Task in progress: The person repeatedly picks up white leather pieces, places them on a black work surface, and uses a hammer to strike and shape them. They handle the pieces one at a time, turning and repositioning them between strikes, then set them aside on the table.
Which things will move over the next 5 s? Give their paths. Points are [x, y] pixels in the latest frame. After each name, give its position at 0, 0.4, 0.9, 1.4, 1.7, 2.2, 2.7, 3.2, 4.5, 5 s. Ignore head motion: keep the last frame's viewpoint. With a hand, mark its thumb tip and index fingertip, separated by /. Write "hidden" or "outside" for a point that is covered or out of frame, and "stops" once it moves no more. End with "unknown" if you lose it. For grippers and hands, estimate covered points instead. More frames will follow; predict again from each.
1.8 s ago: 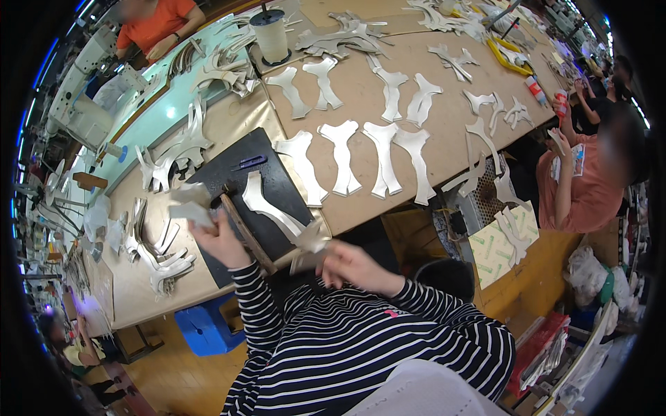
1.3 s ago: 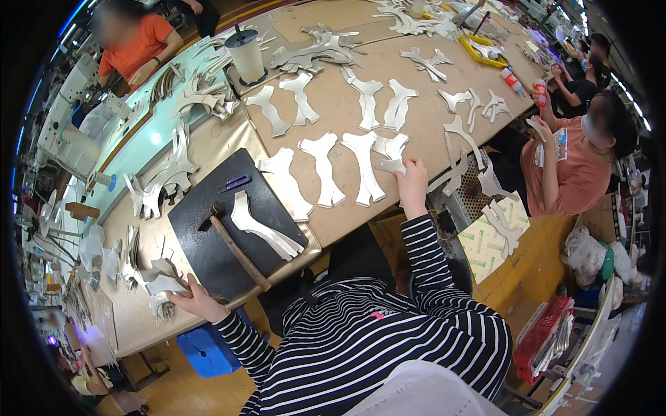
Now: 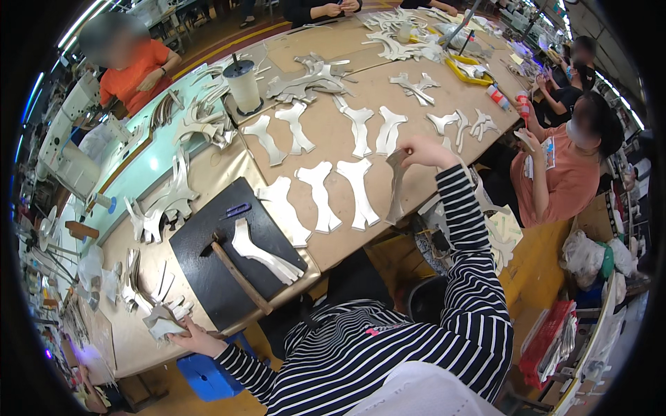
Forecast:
bunch of white leather pieces: [166, 320] [162, 322] [159, 300] [172, 269] [251, 221] [251, 257] [221, 281] [224, 281] [225, 285] [233, 268]
stack of white leather pieces: [398, 179] [438, 86] [413, 96] stops
white leather piece: hidden hidden hidden hidden hidden hidden hidden hidden [269, 258] [247, 241]
fanned pile of white leather pieces: [256, 253] [256, 253] [256, 253] [256, 253] [256, 253] [256, 253] [256, 253] [264, 251] [244, 259] [244, 259]
left hand: [185, 316]/[167, 329] [177, 309]/[161, 325] [177, 291]/[160, 302] [200, 272]/[187, 271] [277, 242]/[264, 240] [277, 279]/[252, 257] [243, 295]/[218, 283] [245, 298]/[218, 286] [244, 300]/[228, 294] [252, 290]/[241, 282]
right hand: [405, 165]/[409, 157] [440, 86]/[439, 88] [424, 91]/[427, 91] [425, 77]/[420, 73] [348, 192]/[335, 180] [277, 285]/[256, 277] [280, 242]/[267, 233] [256, 231]/[248, 217] [270, 265]/[266, 262] [252, 250]/[241, 245]

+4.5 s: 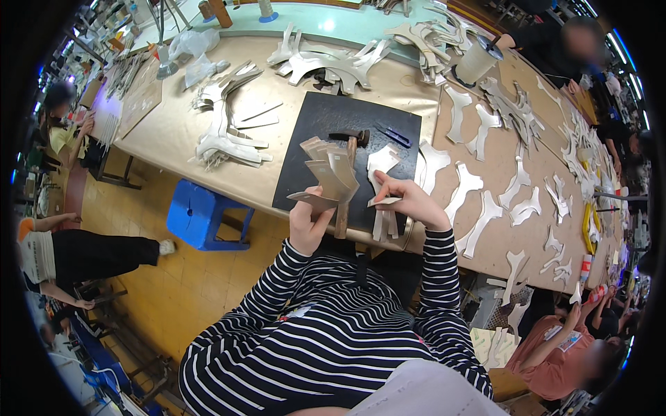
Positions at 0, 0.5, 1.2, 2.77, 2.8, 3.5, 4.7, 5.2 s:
bunch of white leather pieces: [331, 179] [356, 175] [354, 174] [343, 133] [340, 132] [394, 194] [355, 185] [339, 182]
white leather piece: [385, 198] [402, 174] [389, 196] [470, 235] [470, 236] [439, 234] [469, 255] [511, 281]
left hand: [331, 207]/[326, 189] [349, 207]/[351, 193] [353, 198]/[357, 195] [358, 167]/[351, 156] [358, 169]/[352, 158] [421, 228]/[423, 214] [378, 206]/[382, 208] [360, 198]/[360, 200]
right hand: [380, 203]/[379, 198] [396, 183]/[395, 171] [387, 204]/[388, 198] [484, 240]/[491, 227] [482, 239]/[488, 226] [456, 237]/[462, 228] [476, 254]/[470, 253] [520, 284]/[520, 280]

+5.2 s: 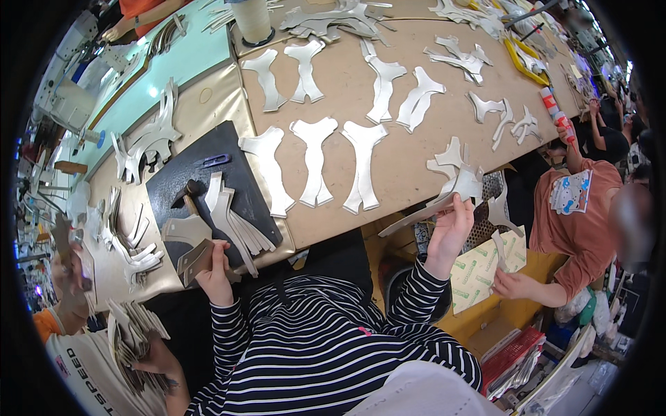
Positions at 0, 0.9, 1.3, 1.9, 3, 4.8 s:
bunch of white leather pieces: [191, 248] [193, 252] [187, 250] [169, 247] [236, 229] [165, 240]
white leather piece: [445, 200] [368, 155] hidden hidden hidden hidden
stack of white leather pieces: [363, 163] [363, 163] [360, 162] [370, 172] [292, 231] [433, 54]
left hand: [217, 245]/[221, 243] [217, 252]/[222, 250] [209, 246]/[214, 243] [190, 246]/[193, 243] [270, 245]/[265, 235] [184, 238]/[181, 234]
right hand: [459, 195]/[456, 190] [367, 156]/[379, 143] [366, 159]/[374, 152] [378, 169]/[382, 170] [297, 254]/[295, 235] [465, 44]/[456, 42]

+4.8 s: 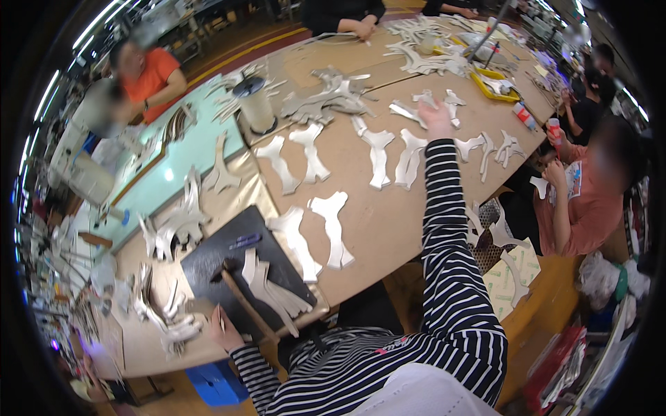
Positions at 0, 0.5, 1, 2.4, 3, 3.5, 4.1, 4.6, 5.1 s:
bunch of white leather pieces: [203, 312] [208, 310] [231, 311] [257, 315] [234, 309] [269, 306] [249, 305] [191, 308] [202, 298]
white leather piece: hidden hidden hidden [262, 307] [336, 302] [302, 317] [283, 301] [377, 211] [377, 142]
left hand: [221, 310]/[218, 306] [220, 316]/[231, 305] [252, 318]/[255, 308] [281, 322]/[280, 317] [253, 309]/[258, 301] [308, 314]/[307, 306] [289, 307]/[287, 307] [210, 298]/[213, 290] [217, 306]/[212, 301]
right hand: [436, 95]/[429, 95] [335, 242]/[330, 242] [294, 305]/[288, 302] [269, 314]/[266, 308] [363, 286]/[359, 277] [307, 318]/[325, 280] [299, 308]/[296, 299] [389, 222]/[389, 214] [375, 147]/[382, 143]

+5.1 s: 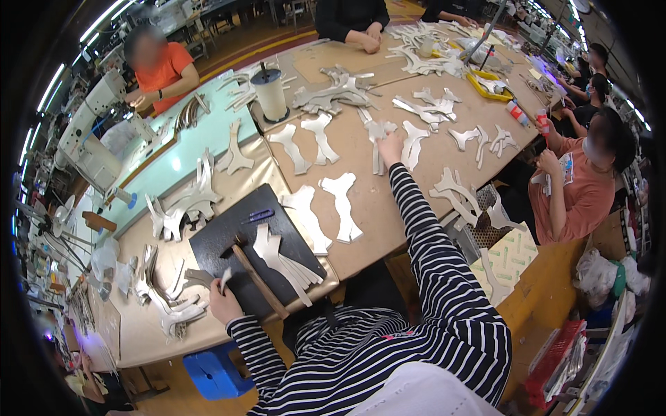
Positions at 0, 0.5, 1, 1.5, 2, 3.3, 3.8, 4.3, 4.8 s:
bunch of white leather pieces: [208, 279] [212, 278] [211, 278] [210, 281] [210, 283] [271, 279] [240, 291] stops
stack of white leather pieces: [378, 151] [373, 134] [367, 152] [406, 103] [395, 115] stops
left hand: [223, 287]/[218, 281] [225, 288]/[219, 280] [224, 290]/[219, 281] [222, 293]/[216, 284] [222, 295]/[217, 285] [290, 293]/[282, 274] [252, 297]/[258, 293] [253, 298]/[260, 294] [253, 297]/[262, 297]
right hand: [379, 137]/[385, 134] [377, 143]/[379, 141] [380, 159]/[377, 154] [389, 109]/[391, 110] [366, 136]/[355, 119] [294, 289]/[286, 281] [285, 242]/[284, 225] [276, 240]/[274, 228] [277, 228]/[272, 217]

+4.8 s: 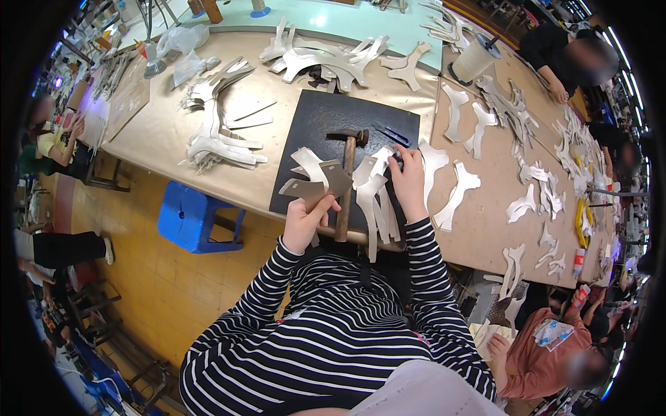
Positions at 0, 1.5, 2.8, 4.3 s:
bunch of white leather pieces: [319, 181] [317, 177] [361, 227] [290, 189]
fanned pile of white leather pieces: [375, 196] [375, 198] [375, 179] [375, 179]
left hand: [330, 198]/[336, 205] [330, 194]/[335, 198] [359, 263]/[372, 246] [315, 207]/[319, 201]
right hand: [395, 158]/[399, 146] [397, 195]/[395, 190] [375, 202]/[369, 192] [376, 212]/[382, 204]

